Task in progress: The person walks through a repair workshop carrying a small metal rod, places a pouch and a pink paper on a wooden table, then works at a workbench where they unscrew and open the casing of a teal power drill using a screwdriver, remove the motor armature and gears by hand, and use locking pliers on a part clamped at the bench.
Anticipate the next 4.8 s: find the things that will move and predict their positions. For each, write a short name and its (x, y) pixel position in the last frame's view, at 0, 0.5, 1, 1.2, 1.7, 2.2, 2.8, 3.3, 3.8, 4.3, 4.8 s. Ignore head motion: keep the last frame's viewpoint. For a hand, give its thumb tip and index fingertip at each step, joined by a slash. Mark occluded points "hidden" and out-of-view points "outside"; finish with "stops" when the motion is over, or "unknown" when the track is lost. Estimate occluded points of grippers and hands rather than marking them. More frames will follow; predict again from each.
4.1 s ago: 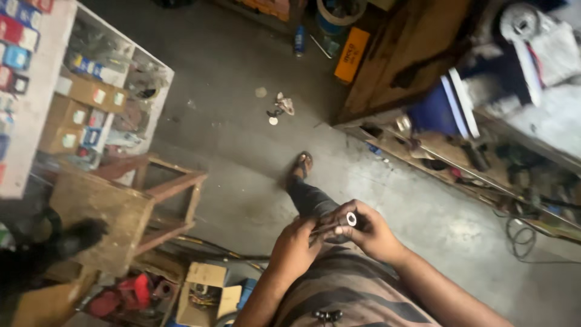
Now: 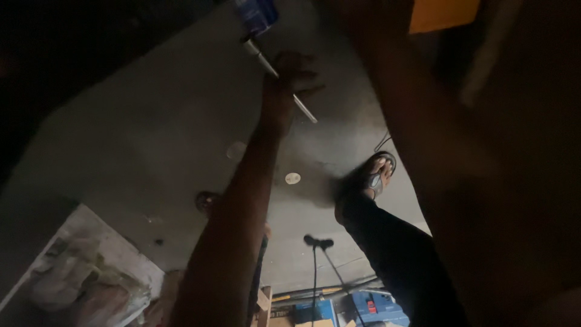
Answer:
thin metal rod with socket end: (281, 81) (287, 121) (262, 204) (247, 300) outside hidden outside outside outside outside outside
L-shaped metal socket wrench: hidden hidden (362, 84) (356, 223) outside hidden outside outside outside outside outside
left hand: (314, 40)/(317, 28) (320, 81)/(325, 71) (293, 177)/(300, 170) (282, 275)/(284, 267) outside unknown

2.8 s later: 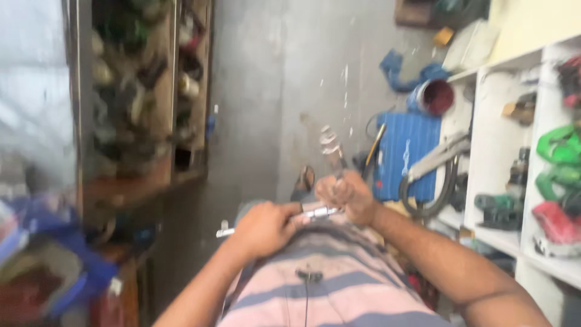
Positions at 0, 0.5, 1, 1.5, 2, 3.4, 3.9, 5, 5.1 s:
thin metal rod with socket end: (271, 223) (276, 46) outside outside outside outside outside outside outside
L-shaped metal socket wrench: (336, 168) outside outside outside outside outside outside outside outside
left hand: (305, 221)/(298, 220) (317, 51)/(297, 46) outside outside outside outside outside outside outside
right hand: (337, 186)/(346, 203) outside outside outside outside outside outside outside outside

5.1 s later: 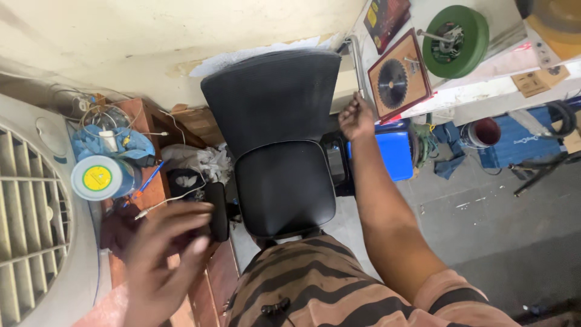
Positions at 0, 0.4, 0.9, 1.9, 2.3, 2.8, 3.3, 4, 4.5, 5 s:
left hand: (202, 243)/(200, 222) (238, 260)/(238, 244) (297, 248)/(300, 233) unknown
right hand: (359, 84)/(357, 86) (374, 147)/(371, 146) (406, 309)/(406, 304) outside outside outside outside outside outside outside

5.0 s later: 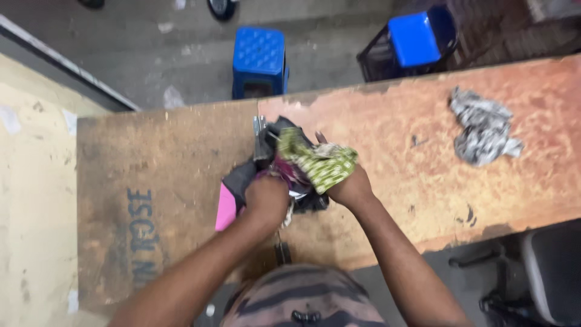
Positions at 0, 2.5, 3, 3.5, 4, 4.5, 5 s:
pink paper: (226, 207) (226, 207) (226, 207) (251, 212) (262, 246) (351, 309) (376, 247)
left hand: (282, 192)/(282, 184) (223, 146)/(215, 134) (228, 148)/(218, 136) (226, 147)/(217, 132) (257, 192)/(263, 175) (362, 294)/(361, 285) (402, 277)/(390, 252)

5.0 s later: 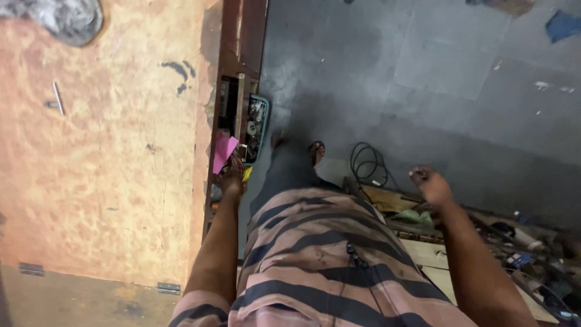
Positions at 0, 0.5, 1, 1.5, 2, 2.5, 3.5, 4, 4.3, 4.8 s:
left hand: (243, 159)/(226, 146) (286, 94)/(282, 82) (447, 6)/outside (524, 28)/(520, 29) (579, 63)/(574, 67) outside outside outside outside outside
right hand: (405, 173)/(412, 167) (425, 178)/(431, 174) (414, 172)/(414, 170) (451, 188)/(438, 191) outside (558, 153)/(567, 141) outside outside outside outside

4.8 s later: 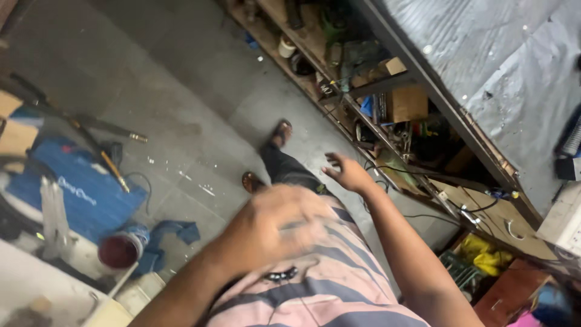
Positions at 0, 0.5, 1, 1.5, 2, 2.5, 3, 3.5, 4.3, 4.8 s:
teal power drill: hidden hidden hidden (335, 80) (304, 73) (255, 28) outside (354, 22) (350, 44) (330, 30)
left hand: (315, 233)/(321, 218) (250, 116)/(256, 110) (236, 107)/(250, 97) (288, 87)/(286, 82) (311, 69)/(301, 54) (239, 4)/(254, 6) outside (340, 72)/(342, 3) (339, 89)/(341, 30) (305, 47)/(294, 20)
right hand: (322, 169)/(327, 154) (331, 56)/(343, 63) (345, 67)/(354, 67) (341, 101)/(348, 82) (352, 87)/(354, 71) (343, 79)/(345, 70) (410, 65)/(396, 42) (397, 10)/outside (382, 36)/outside (323, 55)/outside

